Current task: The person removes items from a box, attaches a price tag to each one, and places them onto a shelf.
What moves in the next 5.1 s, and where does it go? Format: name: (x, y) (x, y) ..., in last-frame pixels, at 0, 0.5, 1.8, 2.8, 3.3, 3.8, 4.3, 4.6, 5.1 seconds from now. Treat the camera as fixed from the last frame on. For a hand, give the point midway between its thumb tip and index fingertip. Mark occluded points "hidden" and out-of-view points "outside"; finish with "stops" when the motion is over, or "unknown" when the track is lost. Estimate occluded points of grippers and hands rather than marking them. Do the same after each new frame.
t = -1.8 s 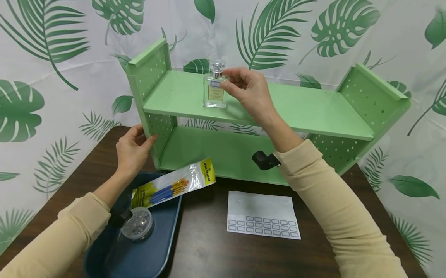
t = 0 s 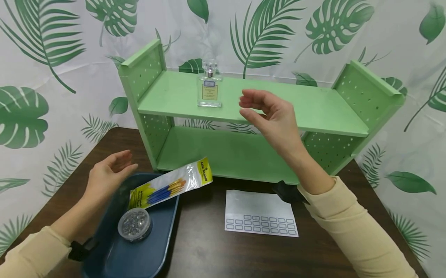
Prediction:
left hand: (135, 158) (114, 196) (114, 206) stops
right hand: (244, 103) (225, 128) (151, 204) (136, 220) (137, 222) (137, 224) (138, 225) (139, 226) (138, 220)

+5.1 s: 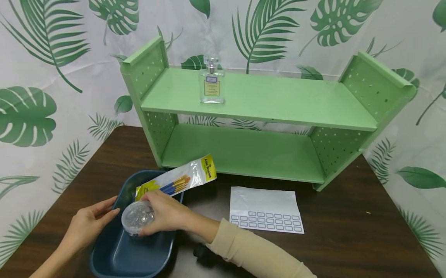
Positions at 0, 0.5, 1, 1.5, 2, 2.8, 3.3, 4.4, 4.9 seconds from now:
round clear container of metal pins: (138, 219) (191, 198) (249, 231) (261, 248) stops
left hand: (121, 204) (121, 204) (121, 204) (121, 204) (120, 204) (120, 202) (151, 182) (232, 202) (235, 202)
right hand: (143, 218) (196, 197) (253, 229) (264, 246) (264, 249) (296, 198) stops

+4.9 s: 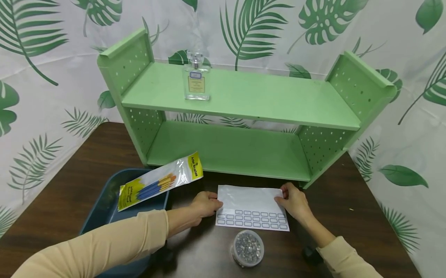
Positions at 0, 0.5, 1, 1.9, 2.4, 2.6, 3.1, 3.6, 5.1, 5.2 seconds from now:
small blue-bordered price sticker: (239, 212) (240, 214) (240, 208) (238, 208) (237, 207) (236, 208) (236, 208) (236, 208) (227, 203) (226, 203)
left hand: (222, 201) (225, 202) (224, 196) (232, 204) (233, 206) (233, 207) (234, 209) (235, 208) (225, 204) (224, 204)

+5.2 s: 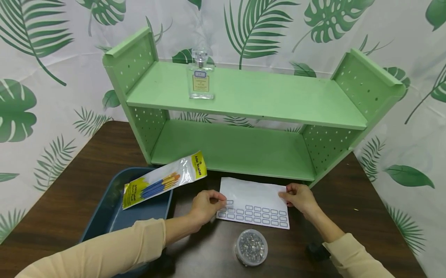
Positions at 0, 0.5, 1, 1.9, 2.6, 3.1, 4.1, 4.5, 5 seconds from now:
small blue-bordered price sticker: (229, 202) (228, 202) (235, 203) (251, 216) (254, 243) (252, 261) hidden hidden hidden
left hand: (228, 203) (226, 202) (234, 204) (249, 216) (252, 242) (249, 260) stops
right hand: (284, 194) (285, 194) (278, 196) (258, 214) (260, 241) (258, 259) (258, 264) (257, 261) (258, 260)

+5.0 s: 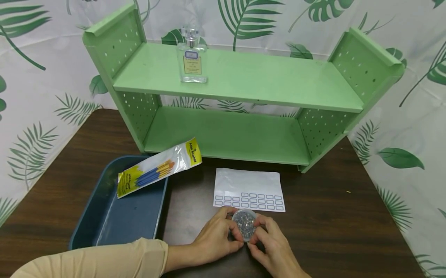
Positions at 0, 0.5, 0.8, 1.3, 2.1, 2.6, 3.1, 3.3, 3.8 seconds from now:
left hand: (243, 244) (242, 245) (242, 244) (242, 244) (241, 239) (239, 237) (235, 229) (230, 216) (175, 145)
right hand: (254, 244) (255, 242) (252, 234) (253, 225) (251, 224) (250, 222) stops

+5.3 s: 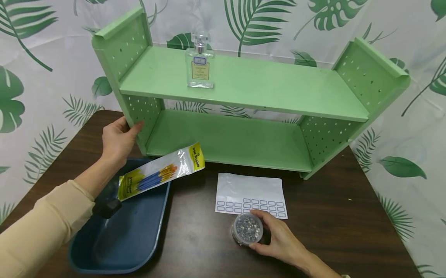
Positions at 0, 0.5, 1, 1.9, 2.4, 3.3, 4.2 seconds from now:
round clear container of metal pins: (247, 229) (247, 229) (246, 230) (242, 218) (233, 180) (214, 145) (212, 145)
right hand: (252, 227) (251, 227) (251, 228) (247, 216) (239, 179) (220, 143) (218, 142)

